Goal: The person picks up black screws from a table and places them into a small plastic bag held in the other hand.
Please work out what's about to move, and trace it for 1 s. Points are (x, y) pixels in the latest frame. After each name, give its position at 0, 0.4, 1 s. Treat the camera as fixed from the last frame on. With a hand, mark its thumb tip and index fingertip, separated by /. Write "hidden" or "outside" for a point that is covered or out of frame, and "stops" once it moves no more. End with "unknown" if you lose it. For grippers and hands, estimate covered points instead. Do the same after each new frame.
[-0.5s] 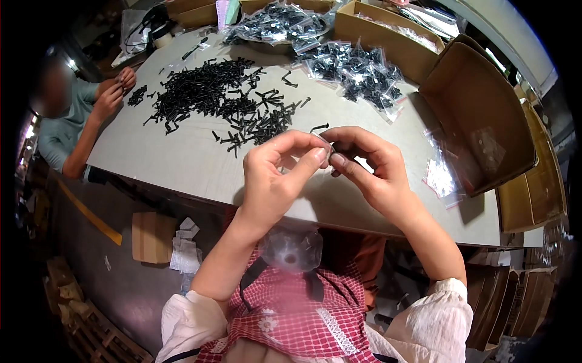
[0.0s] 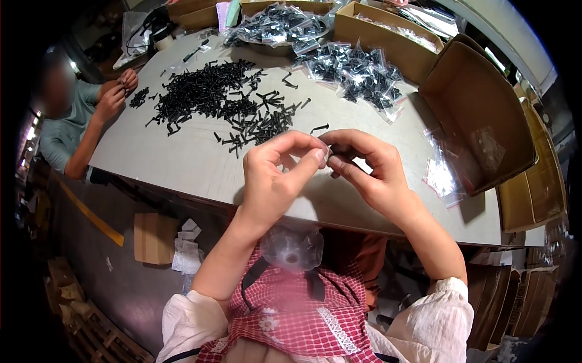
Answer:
right hand: (331, 161)/(323, 139) (328, 163)/(321, 143) (329, 174)/(318, 139)

